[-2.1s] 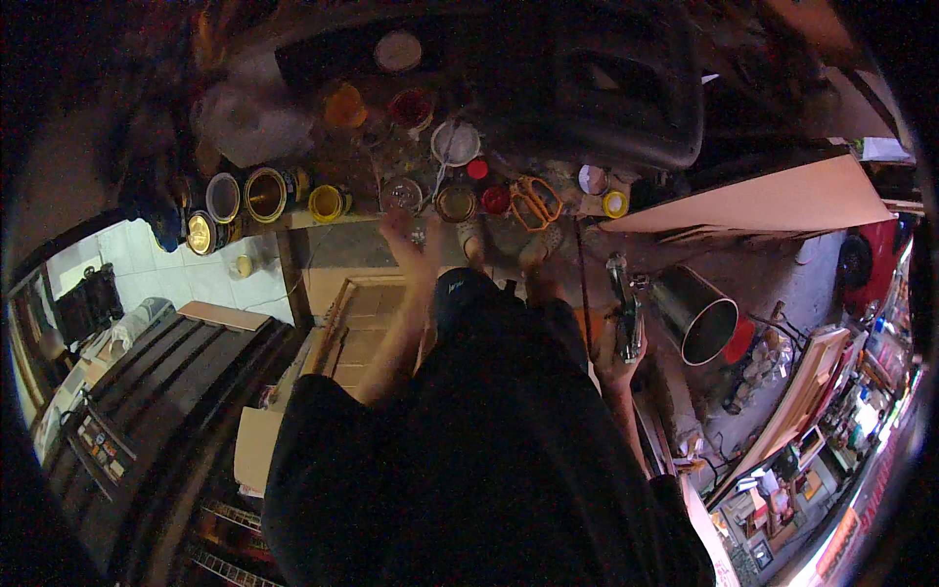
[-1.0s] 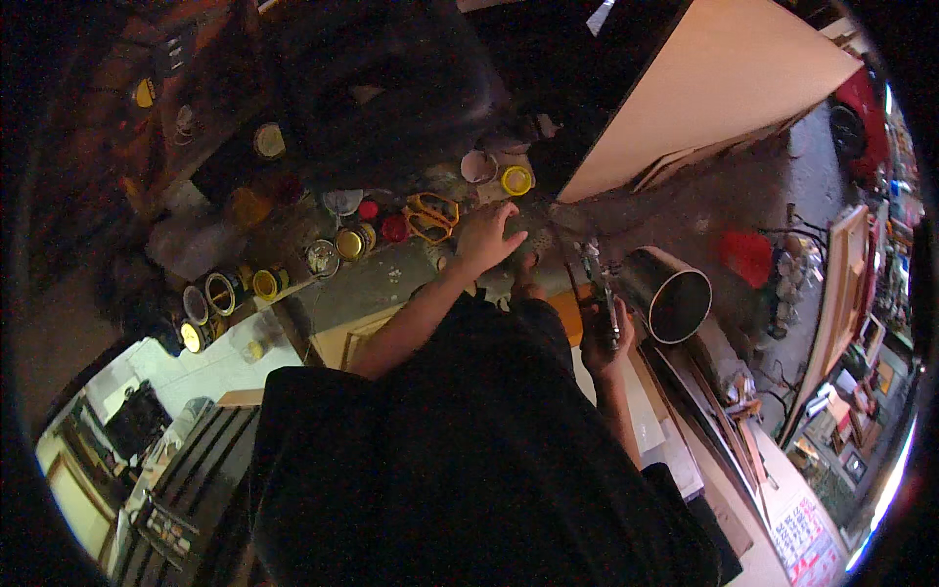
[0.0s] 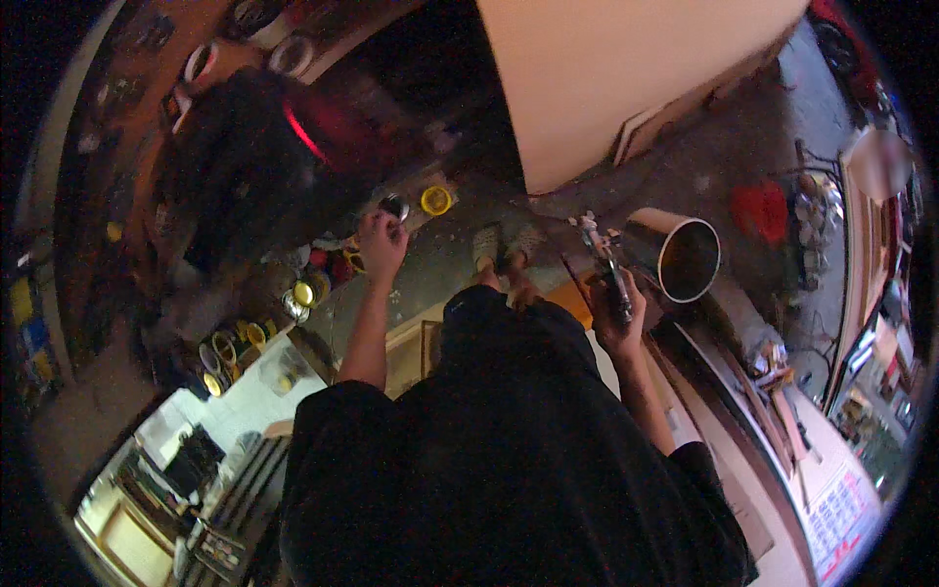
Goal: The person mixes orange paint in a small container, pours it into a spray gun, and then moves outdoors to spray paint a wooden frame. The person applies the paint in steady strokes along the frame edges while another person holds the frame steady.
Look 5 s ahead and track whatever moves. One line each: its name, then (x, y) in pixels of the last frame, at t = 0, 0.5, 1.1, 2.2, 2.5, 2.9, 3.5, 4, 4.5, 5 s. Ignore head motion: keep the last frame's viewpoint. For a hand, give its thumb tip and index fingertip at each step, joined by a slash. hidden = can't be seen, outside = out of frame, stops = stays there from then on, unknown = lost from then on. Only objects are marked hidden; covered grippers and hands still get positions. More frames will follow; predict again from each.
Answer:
metal spray gun with cup: (607, 257) (608, 274) (670, 282) (875, 224) (899, 190) hidden hidden hidden hidden hidden
round shiny metal lid: (393, 210) (422, 218) (811, 287) (899, 240) hidden hidden hidden hidden hidden hidden
red air hose: (575, 279) (568, 259) hidden hidden (861, 233) (869, 176) (865, 126) (863, 102) hidden hidden
left hand: (398, 229)/(392, 222) (382, 192)/(396, 181) (779, 308)/(814, 255) (866, 208)/(862, 205) (831, 239)/(828, 236) (794, 138)/(795, 133) (803, 78)/(802, 73) (812, 59)/(811, 55) (807, 54)/(805, 52) (847, 65)/(844, 65)
right hand: (594, 286)/(599, 274) (588, 299)/(600, 279) (655, 280)/(676, 259) (869, 228)/(872, 225) (893, 192)/(894, 188) unknown

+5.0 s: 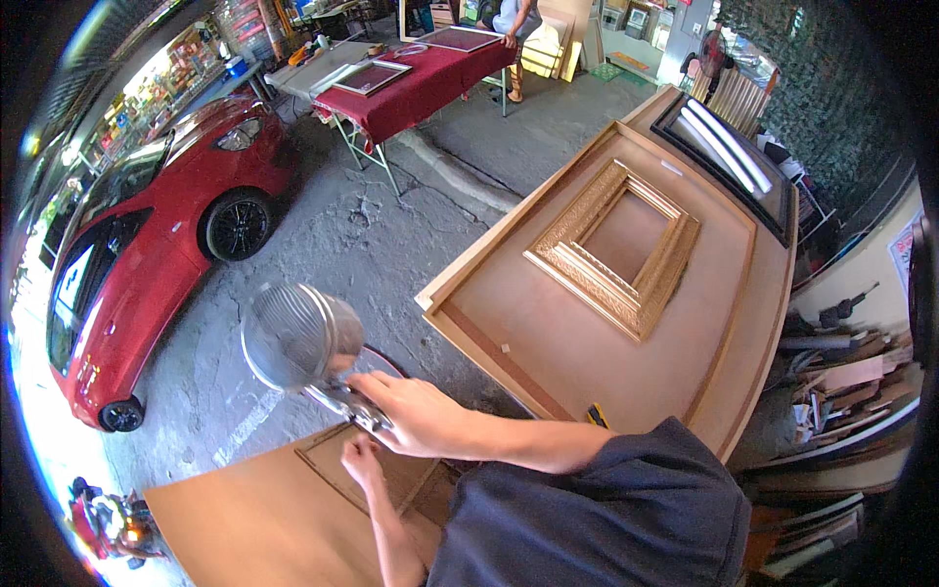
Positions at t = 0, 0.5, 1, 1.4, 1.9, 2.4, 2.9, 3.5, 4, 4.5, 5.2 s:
metal spray gun with cup: (337, 396) (466, 338) (490, 302) (405, 270) (297, 255) (284, 228) (281, 191) (190, 208) (107, 296) (70, 351) (75, 454)
round shiny metal lid: (289, 336) (462, 273) (543, 280) (463, 238) (327, 208) (306, 190) (288, 149) (181, 170) (88, 265) (52, 337) (56, 443)
red air hose: (384, 361) (379, 283) (385, 288) (256, 268) (220, 263) (241, 245) (254, 260) (242, 296) (145, 299) (143, 370) (130, 459)
left hand: (356, 433)/(367, 444) (389, 149)/(390, 147) (552, 80)/(562, 66) (343, 126)/(388, 107) (269, 225)/(276, 234) (259, 313)/(264, 314) (252, 270)/(262, 278) (309, 385)/(319, 382) (183, 305)/(194, 299) (221, 402)/(226, 406) (192, 454)/(197, 451)
right hand: (370, 423)/(352, 383) (462, 359)/(468, 308) (477, 327)/(489, 305) (400, 293)/(408, 272) (296, 269)/(298, 256) (285, 242)/(286, 228) (280, 203)/(284, 201) (197, 214)/(197, 214) (112, 297)/(113, 301) (76, 355)/(78, 358) (77, 452)/(80, 453)

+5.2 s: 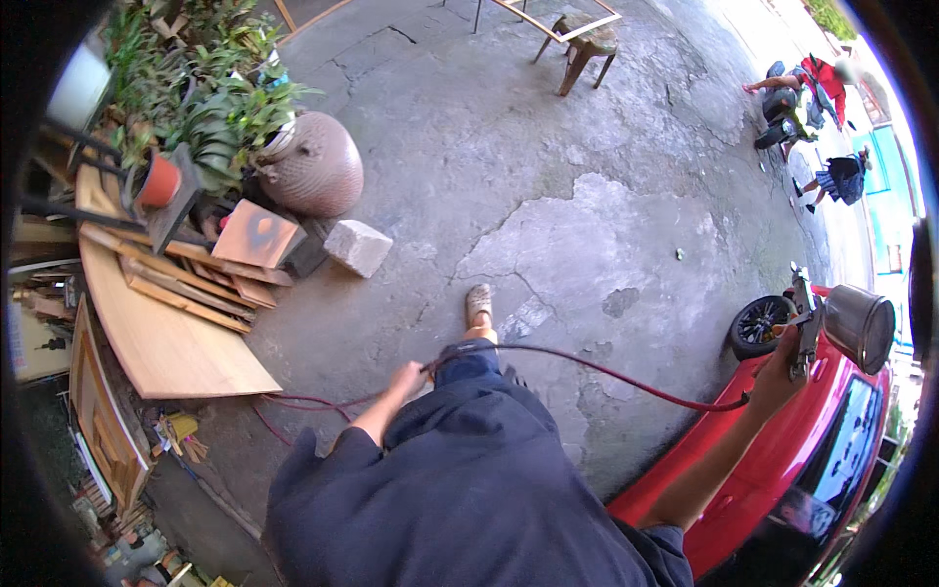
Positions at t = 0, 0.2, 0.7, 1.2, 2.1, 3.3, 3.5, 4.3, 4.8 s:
metal spray gun with cup: (805, 316) (817, 223) (736, 79) (654, 32) (627, 24) (638, 30) (645, 23) (635, 43) (669, 33)
round shiny metal lid: (877, 335) (876, 223) (764, 65) (670, 13) (632, 8) (648, 20) (647, 25) (644, 42) (689, 29)
red air hose: (565, 354) (611, 266) (652, 119) (617, 65) (615, 44) (627, 48) (627, 42) (610, 60) (606, 9)
left hand: (431, 367)/(427, 371) (480, 283)/(473, 292) (571, 132)/(557, 137) (566, 85)/(557, 89) (584, 58)/(578, 59) (585, 55)/(580, 57) (589, 53)/(584, 55) (570, 72)/(564, 76) (588, 86)/(586, 85)
right hand: (792, 328)/(785, 324) (806, 229)/(798, 235) (727, 83)/(726, 86) (649, 37)/(650, 40) (625, 26)/(629, 31) (638, 30)/(639, 33) (641, 23)/(642, 28) (636, 43)/(637, 43) (668, 34)/(668, 35)

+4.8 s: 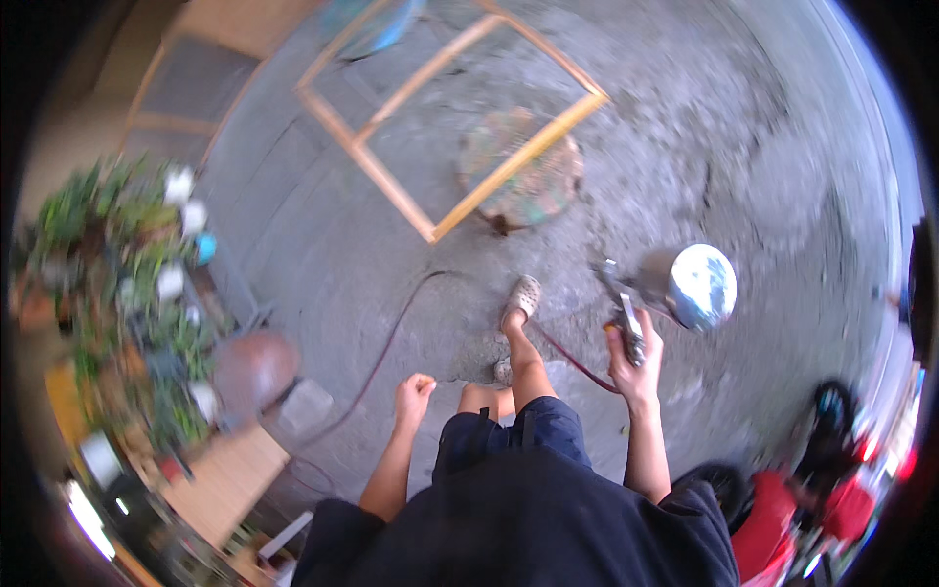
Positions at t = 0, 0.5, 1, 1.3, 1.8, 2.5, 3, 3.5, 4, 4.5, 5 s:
metal spray gun with cup: (627, 308) (527, 422) (480, 481) (621, 501) (680, 512) (584, 560) outside outside outside outside outside
round shiny metal lid: (704, 286) (594, 414) (511, 501) (730, 495) (790, 518) outside outside hidden hidden outside outside
red air hose: (440, 274) (346, 469) (394, 515) (420, 541) (391, 562) (395, 526) outside outside outside outside (417, 552)
left hand: (432, 384)/(430, 382) (417, 460)/(421, 463) (427, 496)/(440, 493) (457, 442)/(432, 420) (545, 456)/(540, 451) (490, 521)/(486, 514) (478, 559)/(488, 554) outside outside (576, 582)/(583, 571) (564, 517)/(592, 507)
right hand: (607, 330)/(619, 313) (521, 443)/(528, 427) (510, 499)/(514, 486) (613, 513)/(616, 503) (657, 526)/(653, 502) (576, 567)/(578, 547) outside outside outside outside outside

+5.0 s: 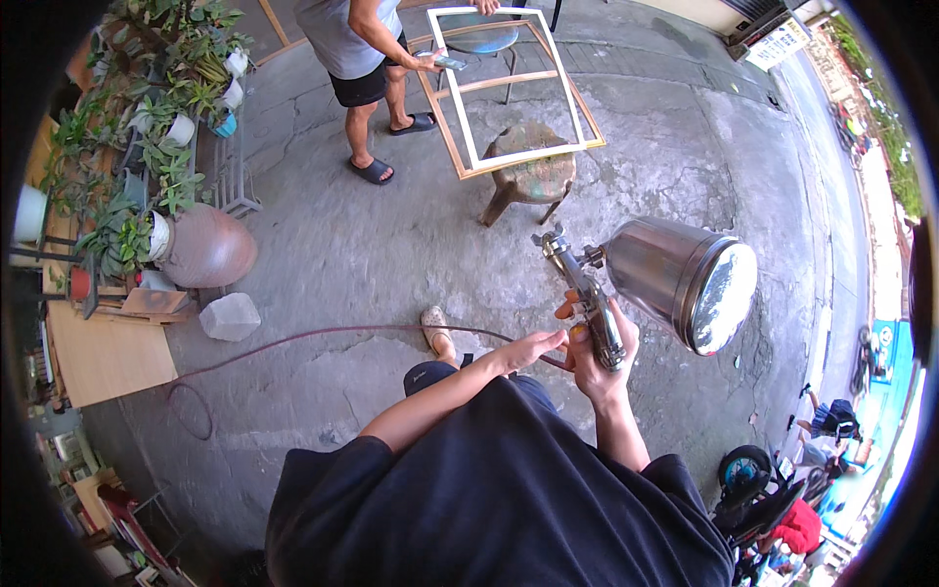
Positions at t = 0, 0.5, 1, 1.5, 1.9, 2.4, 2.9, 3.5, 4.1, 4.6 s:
metal spray gun with cup: (587, 286) (605, 222) (693, 220) (723, 194) (726, 159) (687, 152) (651, 158) (641, 175) (649, 152) (598, 159)
round shiny metal lid: (723, 296) (758, 233) (823, 223) (813, 192) (784, 146) (725, 142) (694, 160) (683, 172) (683, 144) (626, 146)
red air hose: (440, 327) (499, 335) (501, 340) (539, 323) (578, 272) (563, 250) (526, 222) (537, 193) (560, 179) (537, 196)
left hand: (562, 334)/(576, 347) (488, 322)/(476, 347) (406, 306)/(405, 326) (411, 297)/(413, 320) (439, 282)/(427, 295) (426, 263)/(409, 261) (413, 217)/(403, 212) (444, 198)/(424, 198) (446, 200)/(434, 209) (427, 193)/(415, 199)
right hand: (570, 323)/(575, 295) (563, 250)/(585, 236) (661, 226)/(659, 217) (701, 199)/(692, 206) (706, 165)/(706, 173) (675, 153)/(686, 151) (639, 158)/(650, 161) (633, 177)/(632, 180) (639, 150)/(640, 155) (593, 160)/(596, 163)

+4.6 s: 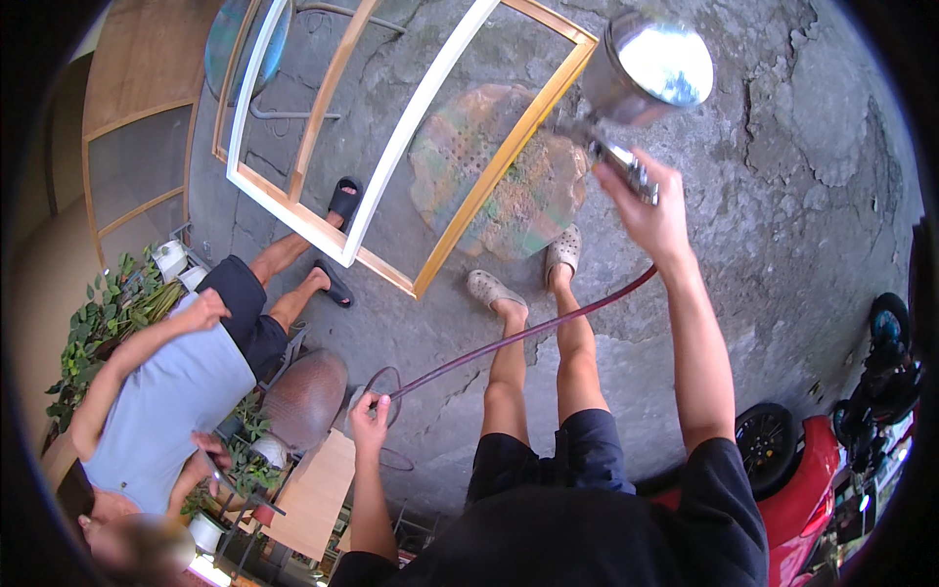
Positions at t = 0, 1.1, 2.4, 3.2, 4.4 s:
metal spray gun with cup: (609, 150) (510, 214) (478, 239) (416, 295) (487, 183)
round shiny metal lid: (665, 62) (572, 149) (533, 191) (431, 246) (524, 106)
red air hose: (521, 336) (435, 365) (386, 388) (394, 403) (412, 353)
left hand: (386, 395)/(381, 403) (352, 426)/(353, 436) (330, 446)/(342, 456) (322, 444)/(331, 456) (326, 420)/(337, 436)
right hand: (598, 167)/(610, 161) (500, 235)/(521, 242) (463, 254)/(475, 253) (416, 316)/(429, 311) (470, 200)/(492, 204)

